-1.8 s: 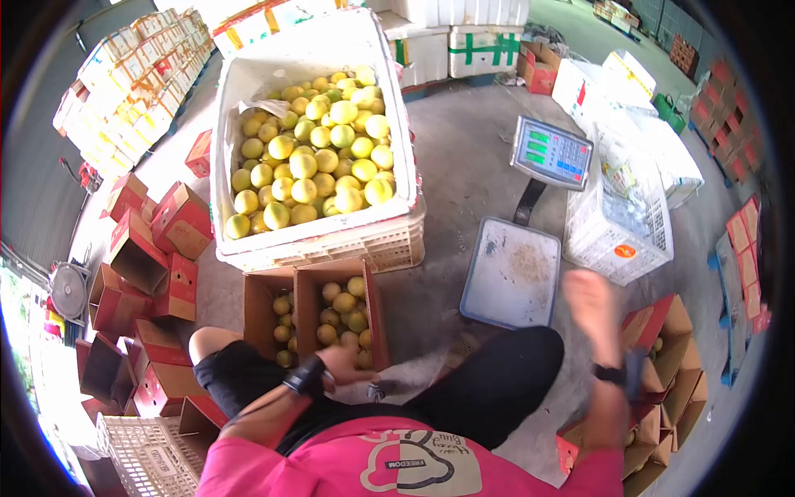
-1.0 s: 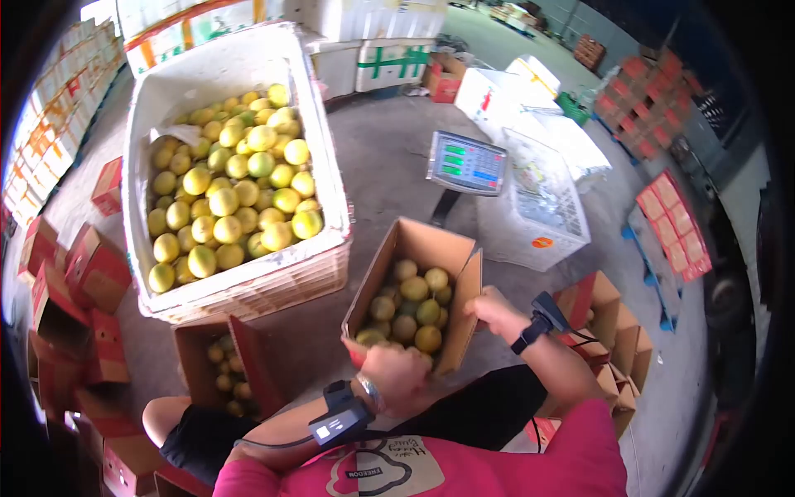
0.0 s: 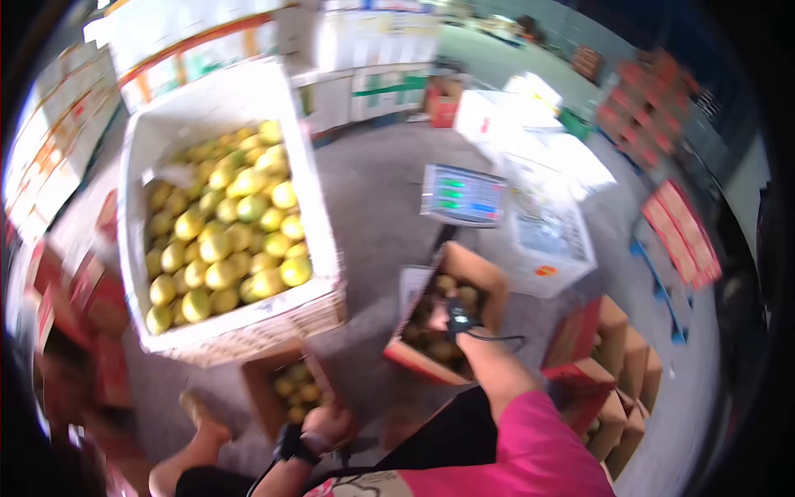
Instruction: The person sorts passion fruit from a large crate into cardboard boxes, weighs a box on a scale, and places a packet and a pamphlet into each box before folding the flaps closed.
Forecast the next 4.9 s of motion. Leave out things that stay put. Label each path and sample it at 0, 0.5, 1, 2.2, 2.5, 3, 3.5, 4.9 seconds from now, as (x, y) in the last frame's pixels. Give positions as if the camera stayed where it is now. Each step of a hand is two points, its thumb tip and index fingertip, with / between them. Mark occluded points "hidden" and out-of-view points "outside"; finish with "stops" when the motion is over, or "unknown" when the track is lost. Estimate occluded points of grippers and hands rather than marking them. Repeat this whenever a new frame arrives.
red cardboard box of passion fruit: (447, 316) (447, 316) (447, 316) (447, 316) (447, 316) (447, 316) (447, 316) (533, 282)
red cardboard box of passion fruit: (296, 393) (328, 391) stops
open red cardboard box: outside outside (117, 468) (247, 429) (242, 421) (255, 429) (249, 414) hidden
handful of passion fruit: hidden hidden (449, 308) (246, 417) (264, 434) hidden hidden hidden
yellow passion fruit: hidden hidden hidden hidden hidden (446, 291) (459, 274) hidden
left hand: (348, 413)/(341, 411) (147, 494)/outside (140, 481)/(139, 483) (313, 448)/(299, 433) (297, 454)/(284, 441) (244, 432)/(236, 416) (256, 419)/(255, 405) (343, 409)/(330, 382)
right hand: (432, 317)/(433, 293) (435, 319)/(434, 294) (426, 334)/(426, 307) (239, 431)/(241, 395) (348, 371)/(349, 354) (448, 287)/(461, 274) (451, 275)/(454, 271) (597, 319)/(593, 313)

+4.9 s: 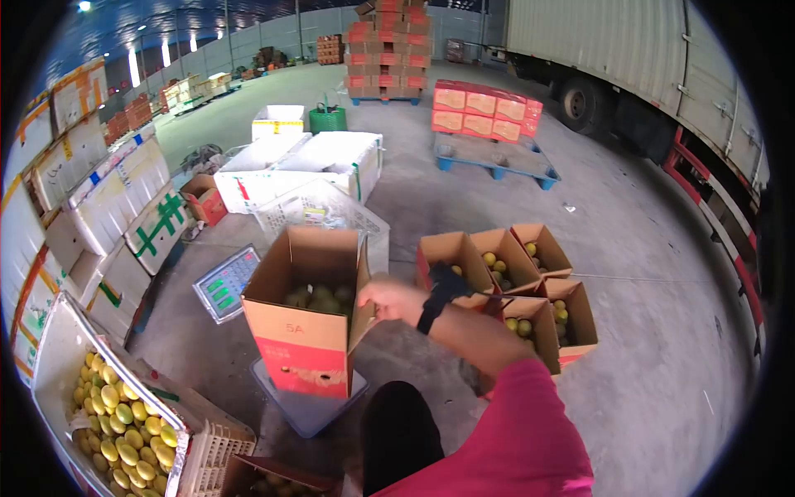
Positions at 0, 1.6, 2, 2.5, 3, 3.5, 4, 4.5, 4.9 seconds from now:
red cardboard box of passion fruit: (308, 311) (472, 363) (472, 363) (472, 363) (472, 363) (472, 363) (472, 363) hidden hidden
left hand: outside/(238, 491) outside unknown
right hand: (370, 298)/(366, 294) (535, 443)/(536, 442) (578, 431)/(575, 434) (600, 421)/(597, 422) (615, 457)/(613, 460) (633, 424)/(629, 427) (637, 412)/(634, 413) (432, 477)/(412, 473) unknown

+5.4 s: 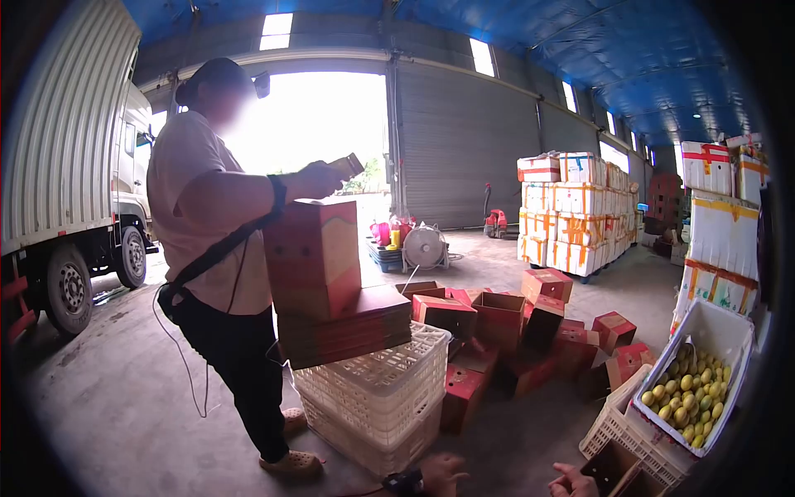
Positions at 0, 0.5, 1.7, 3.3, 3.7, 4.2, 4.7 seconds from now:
left hand: (464, 468)/(464, 456) (471, 455)/(467, 445) (484, 453)/(492, 415) unknown
right hand: (560, 485)/(559, 465) (541, 479)/(542, 459) outside/(637, 477) unknown

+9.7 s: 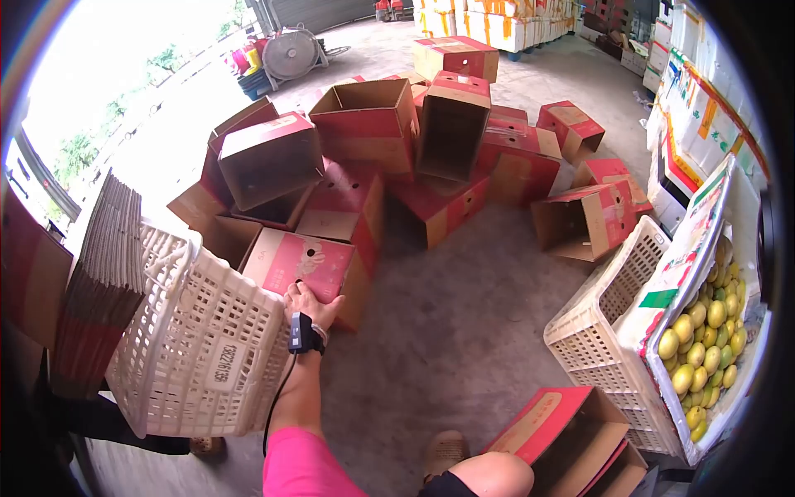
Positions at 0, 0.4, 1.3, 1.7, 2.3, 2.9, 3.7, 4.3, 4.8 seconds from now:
red cardboard box of passion fruit: (617, 476) (617, 476) (617, 476) (617, 476) (605, 490) (595, 492) stops
open red cardboard box: (559, 441) (559, 441) (559, 441) (559, 441) (568, 449) (595, 463) stops
empty red cardboard box: (311, 280) (308, 276) (470, 365) (509, 393) (558, 397) (548, 402) (541, 397) stops

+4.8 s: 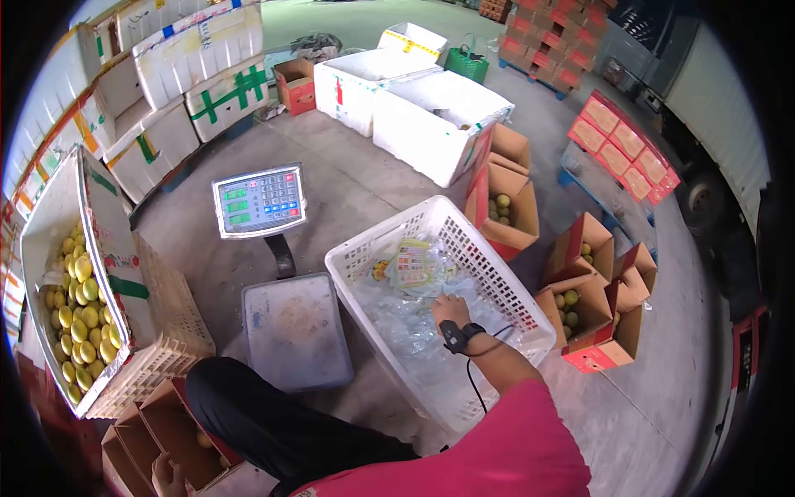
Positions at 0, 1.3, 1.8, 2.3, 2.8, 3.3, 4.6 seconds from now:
printed fruit pamphlet: hidden (405, 331) (408, 304) (100, 480) (111, 475) (81, 439) hidden
clear plastic packet: hidden hidden (414, 267) hidden (100, 448) (92, 448) (91, 384)
left hand: (176, 467)/(166, 454) (190, 488)/(179, 476) outside/(177, 489) outside (119, 487)/(122, 485) outside unknown
right hand: (436, 314)/(436, 310) (401, 318)/(392, 304) (408, 272)/(407, 274) unknown

